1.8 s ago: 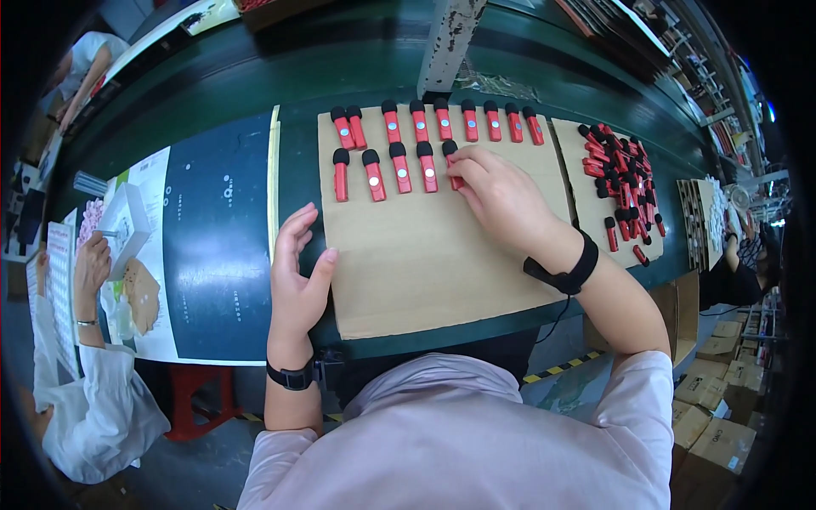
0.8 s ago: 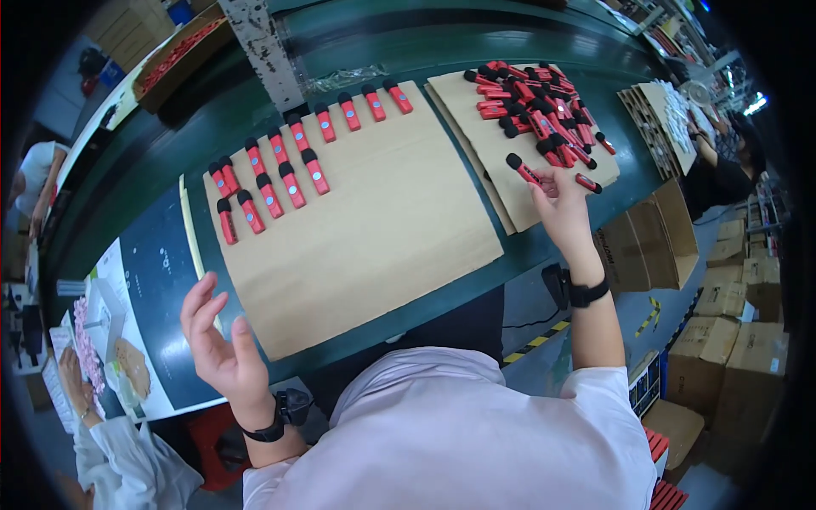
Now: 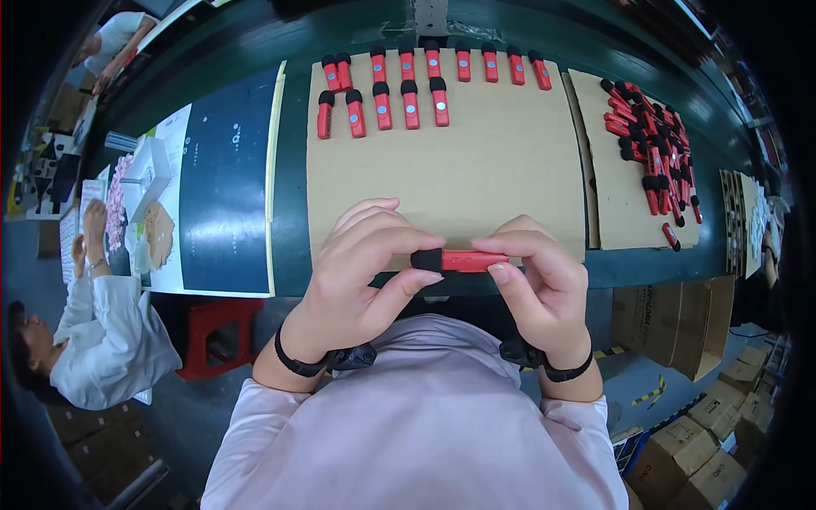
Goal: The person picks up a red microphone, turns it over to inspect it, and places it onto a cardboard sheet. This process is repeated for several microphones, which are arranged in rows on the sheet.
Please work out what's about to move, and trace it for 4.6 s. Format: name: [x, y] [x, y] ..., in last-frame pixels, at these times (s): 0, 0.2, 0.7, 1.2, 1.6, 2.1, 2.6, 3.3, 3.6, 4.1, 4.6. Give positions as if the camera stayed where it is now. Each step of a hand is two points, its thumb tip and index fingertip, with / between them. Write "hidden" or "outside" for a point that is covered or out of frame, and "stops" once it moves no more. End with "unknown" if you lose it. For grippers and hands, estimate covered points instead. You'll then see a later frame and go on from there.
red microphone with black foam tip: [460, 261] [456, 262] [450, 268] [445, 272] [451, 271] [441, 202] [470, 125] [472, 105] stops
red microphone with black foam tip: [671, 236] [671, 236] [671, 236] [671, 236] [671, 236] [671, 236] [671, 236] [671, 236] [670, 238] [507, 226] [422, 238]
left hand: [431, 278]/[431, 242] [435, 283]/[429, 243] [442, 286]/[442, 250] [453, 289]/[453, 252] [448, 285]/[456, 258] [385, 244]/[383, 209] [314, 192]/[299, 160] [304, 199]/[291, 164] [295, 193]/[284, 161] [417, 247]/[424, 193] [404, 257]/[407, 222]
right hand: [489, 268]/[479, 245] [485, 273]/[477, 249] [477, 281]/[482, 246] [471, 287]/[478, 256] [465, 286]/[477, 258] [459, 219]/[456, 190] [488, 151]/[483, 138] [610, 179]/[618, 159] [669, 238]/[677, 232] [518, 246]/[523, 208] [437, 256]/[435, 224]

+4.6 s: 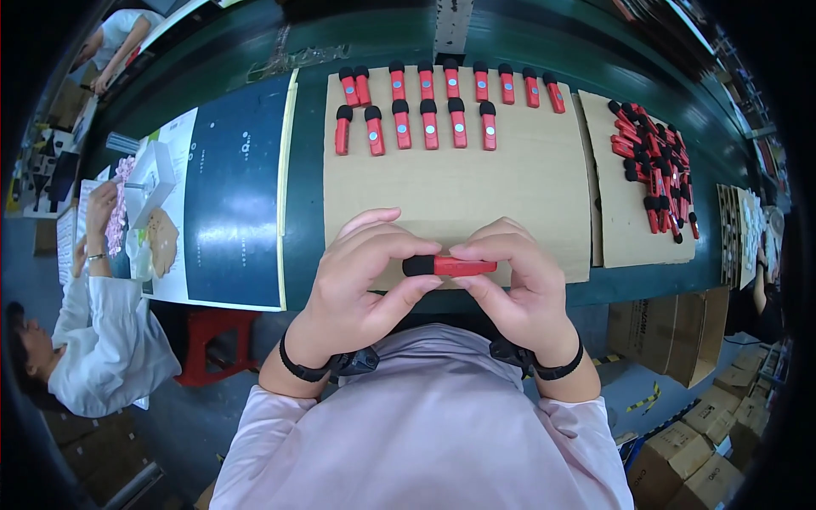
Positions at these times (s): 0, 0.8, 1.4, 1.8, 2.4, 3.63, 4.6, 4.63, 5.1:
red microphone with black foam tip: [449, 265] [449, 267] [484, 184] [516, 144] [513, 127] stops
red microphone with black foam tip: hidden hidden hidden hidden hidden [598, 179] [474, 255] [473, 255] [463, 261]
red microphone with black foam tip: hidden hidden hidden hidden hidden [603, 194] [547, 265] [546, 265] [541, 279]
left hand: [426, 280]/[433, 248] [438, 284]/[446, 250] [396, 232]/[389, 190] [346, 181]/[336, 145] [322, 186]/[312, 151] [392, 230]/[392, 186] [440, 267]/[442, 234] [440, 267]/[443, 233] [450, 278]/[454, 241]
right hand: [459, 280]/[459, 251] [465, 279]/[473, 244] [510, 203]/[501, 176] [531, 165]/[528, 150] [625, 165]/[635, 152] [618, 165]/[592, 150] [493, 271]/[501, 243] [493, 271]/[502, 245] [483, 280]/[497, 252]

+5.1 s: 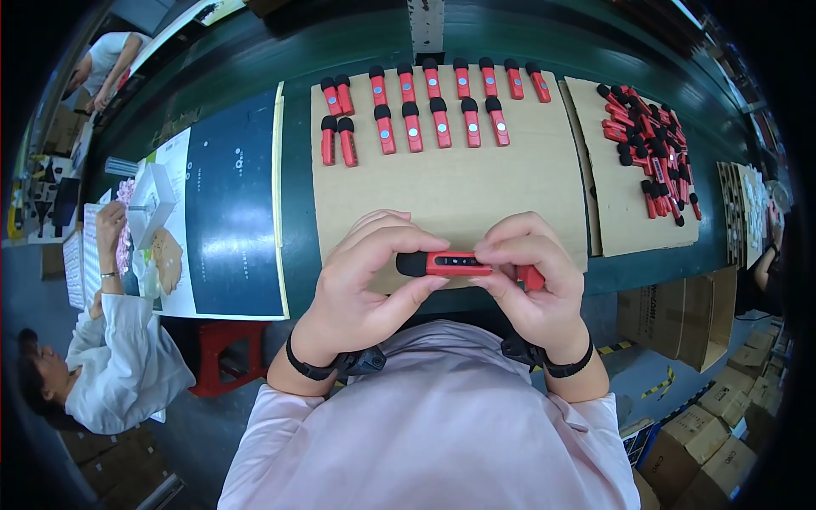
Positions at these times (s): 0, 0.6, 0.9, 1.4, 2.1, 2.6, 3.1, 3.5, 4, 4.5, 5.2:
red microphone with black foam tip: [445, 264] [445, 260] [394, 241] [331, 204] [328, 196] stops
red microphone with black foam tip: [529, 275] [526, 275] [512, 257] [498, 261] [435, 264] [423, 271] [422, 273] [422, 279] [369, 237] [365, 206] [361, 188]
left hand: [438, 280]/[438, 244] [437, 275]/[426, 239] [390, 247]/[383, 222] [323, 195]/[320, 177] [398, 276]/[396, 234] [415, 287]/[412, 253] [434, 293]/[427, 257] [434, 291]/[429, 260] [358, 251]/[337, 214] [341, 226]/[338, 195] [337, 226]/[325, 188]
right hand: [472, 279]/[482, 251] [470, 279]/[481, 256] [475, 271]/[492, 241] [499, 262]/[495, 235] [454, 284]/[453, 254] [451, 288]/[451, 255] [446, 284]/[449, 255] [448, 290]/[447, 261] [404, 250]/[388, 225] [387, 231]/[376, 215] [418, 212]/[410, 184]

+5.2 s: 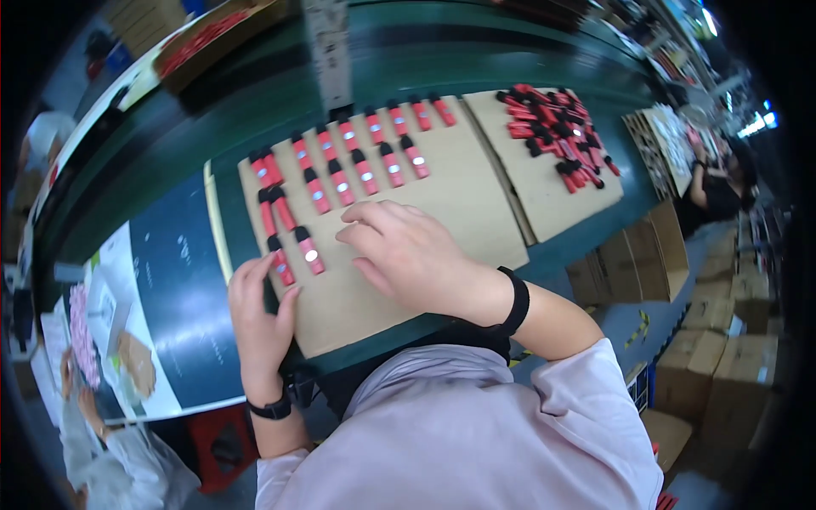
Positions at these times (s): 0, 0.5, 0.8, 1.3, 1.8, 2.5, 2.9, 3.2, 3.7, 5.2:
red microphone with black foam tip: hidden [572, 175] [568, 177] [537, 189] [406, 303] [395, 313] [395, 320] [398, 318] [403, 307] [335, 236]
red microphone with black foam tip: hidden hidden hidden [565, 196] [469, 288] [469, 305] [471, 314] [471, 307] [464, 313] [423, 299]
left hand: [296, 291]/[277, 258] [254, 312]/[239, 290] [258, 312]/[245, 291] [328, 306]/[320, 278] [392, 319]/[386, 291] [392, 331]/[380, 299] [393, 336]/[379, 306] [398, 336]/[393, 308] [393, 321]/[391, 298] [398, 318]/[390, 292]
right hand: [369, 259]/[355, 235] [565, 184]/[574, 168] [565, 188]/[579, 179] [540, 193]/[539, 193] [429, 306]/[423, 279] [420, 318]/[416, 291] [419, 322]/[417, 294] [423, 322]/[425, 292] [422, 321]/[416, 290] [421, 313]/[417, 283]

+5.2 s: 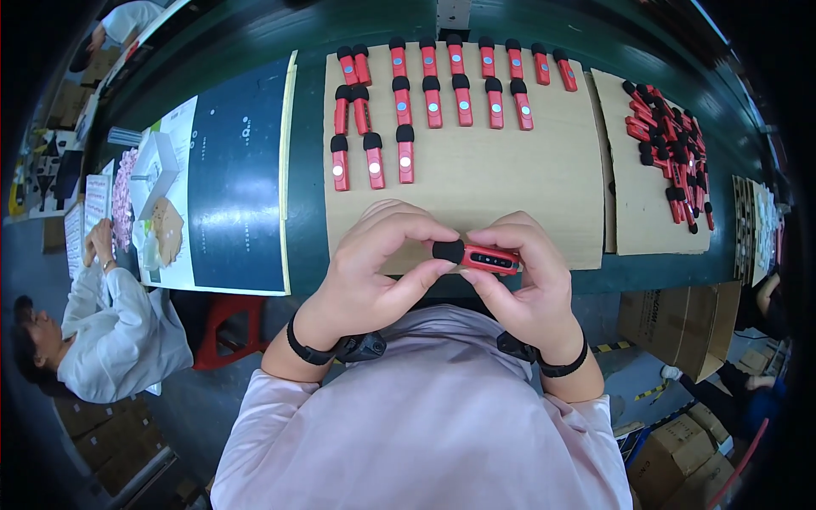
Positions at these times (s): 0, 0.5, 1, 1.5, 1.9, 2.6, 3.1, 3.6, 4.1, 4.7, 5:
red microphone with black foam tip: [477, 256] [480, 258] [448, 210] [440, 172] [440, 155] stops
red microphone with black foam tip: hidden hidden hidden hidden hidden [677, 175] [650, 168] [466, 255] [466, 265] [456, 274] [454, 271]
red microphone with black foam tip: hidden hidden hidden hidden hidden hidden [647, 192] [518, 252] [537, 277] [535, 286] [534, 289]
left hand: [442, 266]/[444, 234] [440, 272]/[448, 250] [391, 231]/[395, 207] [332, 189]/[321, 161] [332, 185]/[318, 155] [299, 188]/[292, 164] [347, 201]/[340, 171] [427, 262]/[444, 232] [431, 276]/[435, 243] [444, 286]/[443, 254] [451, 286]/[448, 252]
right hand: [469, 271]/[478, 236] [476, 275]/[486, 242] [472, 235]/[465, 205] [453, 200]/[449, 185] [500, 175]/[504, 145] [672, 176]/[685, 168] [652, 169]/[631, 151] [489, 270]/[471, 236] [488, 278]/[490, 247] [479, 287]/[489, 256] [479, 284]/[489, 261]

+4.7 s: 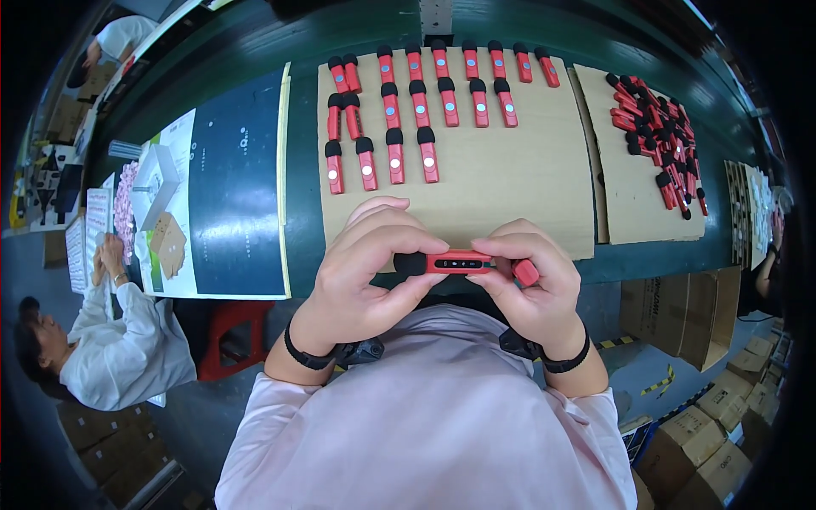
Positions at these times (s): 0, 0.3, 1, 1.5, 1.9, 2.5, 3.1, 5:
red microphone with black foam tip: [445, 263] [443, 260] [342, 246] [340, 225] [335, 222] [335, 222] [335, 222] [345, 219]
red microphone with black foam tip: [525, 273] [524, 276] [499, 255] [490, 256] [451, 257] [444, 269] [443, 263] [381, 217]
left hand: [437, 277]/[433, 246] [443, 277]/[438, 244] [334, 244]/[327, 218] [330, 215]/[331, 196] [357, 242]/[351, 216] [406, 285]/[404, 258] [406, 275]/[405, 250] [345, 229]/[324, 214]
right hand: [471, 277]/[478, 246] [471, 274]/[478, 251] [477, 267]/[484, 235] [484, 266]/[490, 237] [453, 275]/[461, 247] [437, 283]/[438, 255] [438, 280]/[446, 249] [663, 207]/[666, 194]

